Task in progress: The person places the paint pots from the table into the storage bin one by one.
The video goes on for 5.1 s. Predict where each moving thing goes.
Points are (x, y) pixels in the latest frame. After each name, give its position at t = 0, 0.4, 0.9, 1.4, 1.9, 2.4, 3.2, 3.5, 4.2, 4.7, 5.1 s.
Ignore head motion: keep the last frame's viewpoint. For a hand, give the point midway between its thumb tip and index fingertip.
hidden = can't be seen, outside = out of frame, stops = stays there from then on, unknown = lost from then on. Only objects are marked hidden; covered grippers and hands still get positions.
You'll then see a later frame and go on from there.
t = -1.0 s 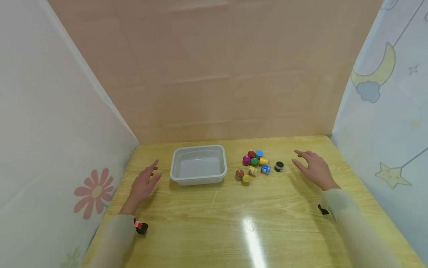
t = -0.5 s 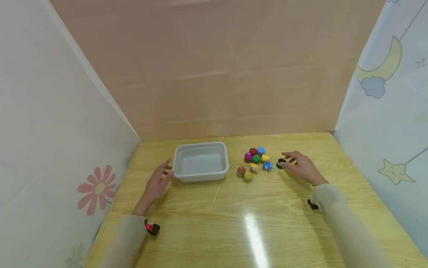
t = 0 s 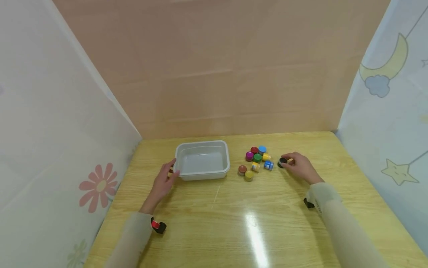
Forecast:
black paint pot: (282, 162) (282, 163) (282, 163) (281, 158) (277, 154) (263, 150) (228, 148) (218, 150) (203, 153) (199, 156) (198, 158)
left hand: (179, 166) (179, 166) (181, 166) (181, 166) (181, 166) (181, 166) (180, 166) (183, 166) (185, 166) stops
right hand: (287, 162) (286, 161) (286, 162) (286, 156) (281, 152) (266, 150) (230, 148) (220, 148) (204, 152) (199, 154) (198, 156)

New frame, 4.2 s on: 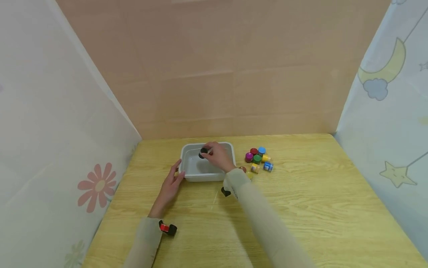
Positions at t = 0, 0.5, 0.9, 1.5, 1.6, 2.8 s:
black paint pot: (203, 153) (199, 156) (198, 158) stops
right hand: (204, 152) (199, 155) (198, 157) (199, 160) (199, 160) (204, 153)

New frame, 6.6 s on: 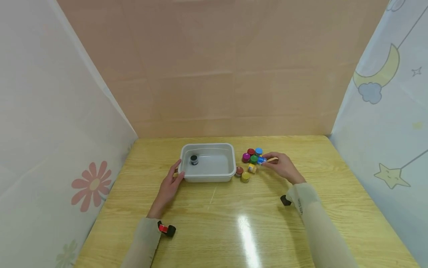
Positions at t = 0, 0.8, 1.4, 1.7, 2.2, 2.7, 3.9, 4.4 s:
dark blue paint pot: (261, 161) (236, 156) (214, 155) (206, 155) (197, 158) (194, 163) (192, 165) (191, 165)
right hand: (267, 162) (240, 156) (218, 155) (209, 155) (200, 159) (197, 164) stops

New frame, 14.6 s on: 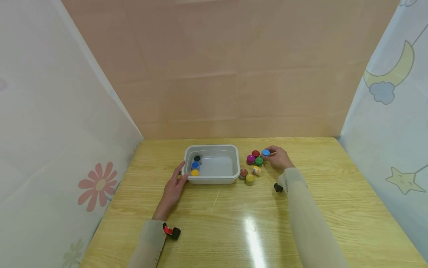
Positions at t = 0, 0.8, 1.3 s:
light blue paint pot: (265, 154) (265, 145) (262, 142)
right hand: (268, 154) (268, 144) (265, 142)

